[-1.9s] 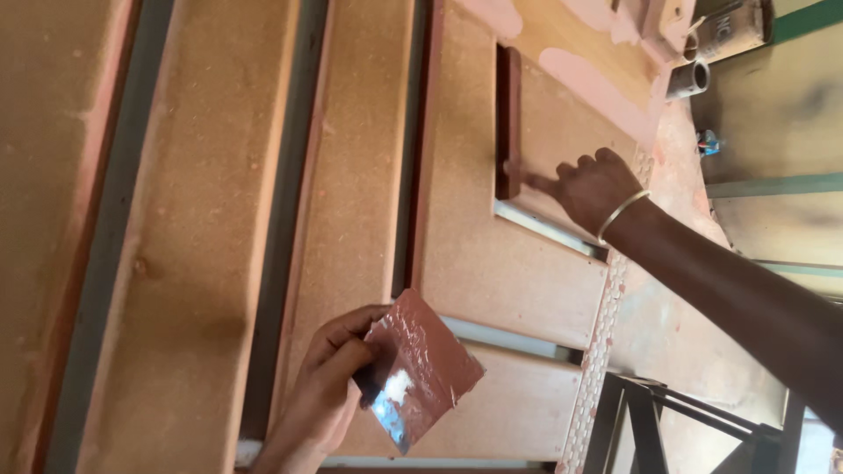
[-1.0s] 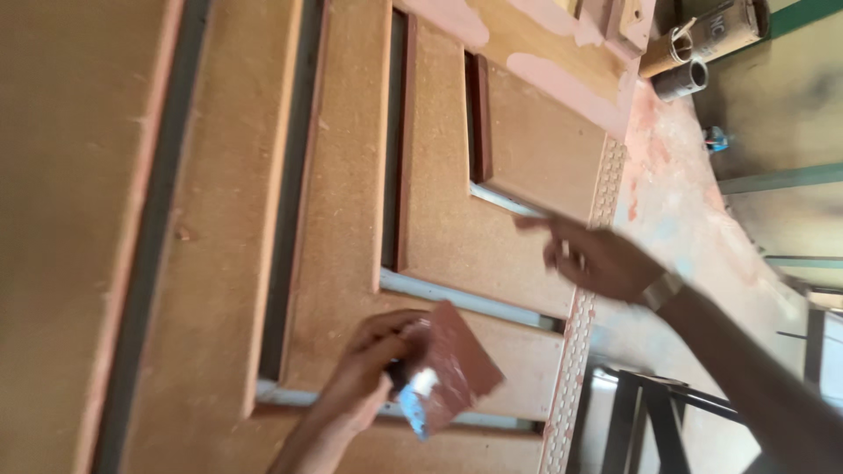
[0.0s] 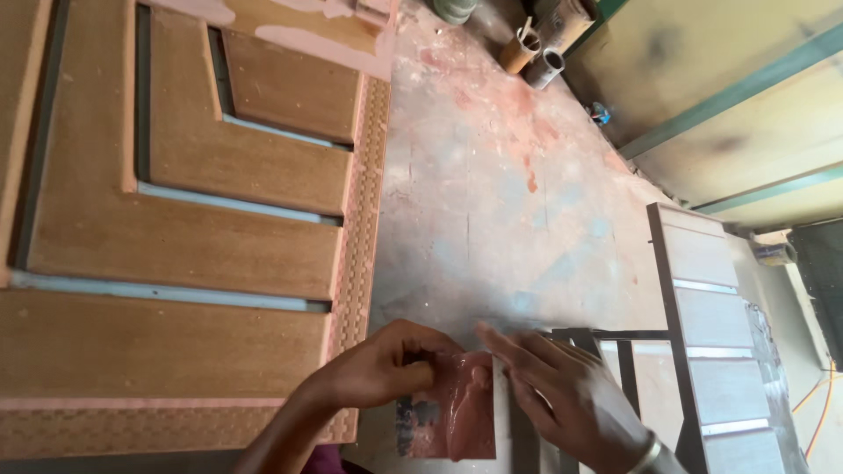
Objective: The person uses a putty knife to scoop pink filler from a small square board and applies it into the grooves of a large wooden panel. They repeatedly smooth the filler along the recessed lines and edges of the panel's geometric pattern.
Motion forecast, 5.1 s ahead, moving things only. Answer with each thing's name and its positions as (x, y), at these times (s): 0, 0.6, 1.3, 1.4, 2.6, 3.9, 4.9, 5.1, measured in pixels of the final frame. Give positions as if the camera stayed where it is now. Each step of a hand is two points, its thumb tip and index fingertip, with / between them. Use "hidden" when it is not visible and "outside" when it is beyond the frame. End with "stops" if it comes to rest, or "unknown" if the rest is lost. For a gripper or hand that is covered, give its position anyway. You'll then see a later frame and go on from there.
square metal putty blade with pink filler: (447, 406) (381, 266) (324, 176) (325, 173) (327, 166) (392, 157) (368, 184) (374, 187)
left hand: (424, 374)/(459, 372) (361, 245)/(372, 240) (303, 193)/(301, 177) (304, 191)/(302, 175) (313, 183)/(307, 168) (370, 167)/(370, 154) (350, 198)/(345, 183) (355, 201)/(351, 188)
right hand: (515, 379)/(484, 325) (432, 253)/(388, 243) (278, 108)/(253, 120) (271, 104)/(246, 118) (295, 97)/(261, 115) (389, 123)/(357, 138) (366, 138)/(350, 147) (365, 131)/(350, 144)

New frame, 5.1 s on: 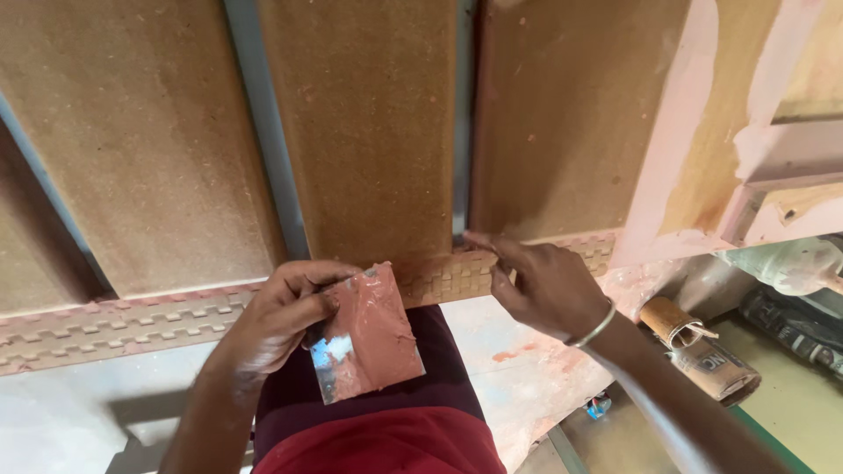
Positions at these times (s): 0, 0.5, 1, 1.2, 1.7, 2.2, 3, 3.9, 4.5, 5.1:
square metal putty blade with pink filler: (366, 334) (358, 362) (289, 416) (268, 415) (229, 418) (124, 455) (85, 444) outside outside outside
left hand: (334, 300)/(362, 281) (328, 333)/(356, 313) (265, 378)/(293, 364) (245, 380)/(275, 365) (207, 380)/(239, 367) (93, 419)/(130, 392) (54, 405)/(101, 383) outside outside outside
right hand: (490, 275)/(465, 243) (484, 277)/(463, 240) (320, 309)/(296, 262) (320, 311)/(291, 269) (308, 297)/(291, 260) (154, 339)/(145, 288) (101, 341)/(101, 285) outside outside outside

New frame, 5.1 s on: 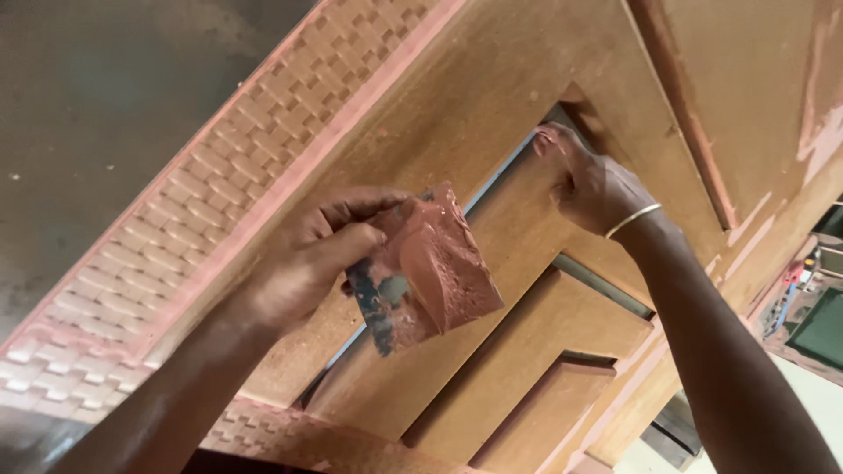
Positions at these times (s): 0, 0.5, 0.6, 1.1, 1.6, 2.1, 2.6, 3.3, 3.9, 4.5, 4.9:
square metal putty blade with pink filler: (420, 271) (365, 340) (368, 337) (342, 360) (322, 389) (219, 398) (192, 433) (142, 437) outside (466, 472) (423, 461)
left hand: (368, 240)/(397, 215) (324, 304)/(364, 276) (325, 298)/(366, 271) (294, 324)/(339, 293) (273, 349)/(316, 318) (143, 375)/(197, 322) (128, 413)/(188, 370) (56, 429)/(123, 377) outside (437, 441)/(477, 416) (393, 435)/(422, 397)
right hand: (562, 180)/(541, 126) (539, 200)/(513, 169) (564, 182)/(540, 138) (514, 255)/(492, 195) (525, 232)/(517, 167) (392, 401)/(376, 342) (409, 371)/(390, 323) (346, 462)/(308, 414) outside outside outside/(399, 457)

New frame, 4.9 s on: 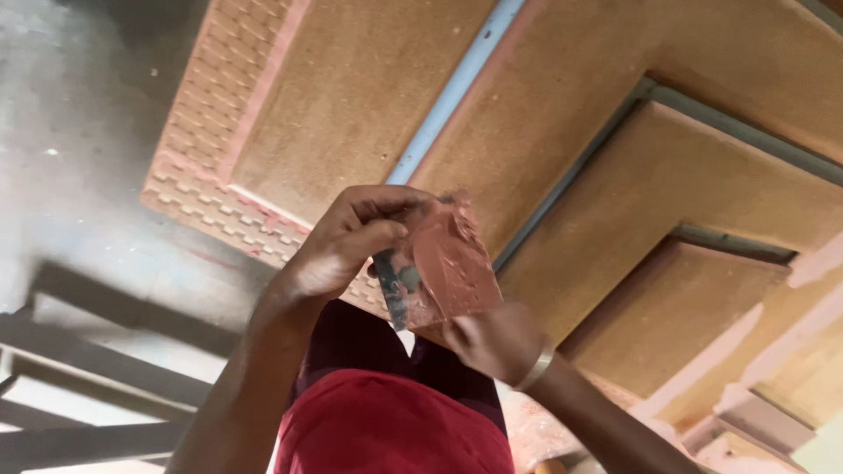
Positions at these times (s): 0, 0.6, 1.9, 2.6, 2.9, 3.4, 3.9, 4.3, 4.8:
square metal putty blade with pink filler: (436, 266) (393, 269) (428, 289) (457, 258) (477, 242) (480, 227) (456, 240) (458, 257) (462, 262)
left hand: (398, 231)/(435, 206) (361, 236)/(397, 215) (418, 247)/(438, 249) (434, 219)/(460, 215) (450, 205)/(475, 203) (459, 191)/(482, 191) (432, 199)/(456, 204) (436, 217)/(459, 218) (442, 228)/(465, 229)
right hand: (452, 322)/(449, 304) (476, 291)/(465, 275) (479, 347)/(443, 314) (683, 170)/(641, 135) (650, 185)/(622, 132) (648, 193)/(620, 146) (628, 259)/(599, 206) (645, 197)/(638, 143) (664, 220)/(625, 156)

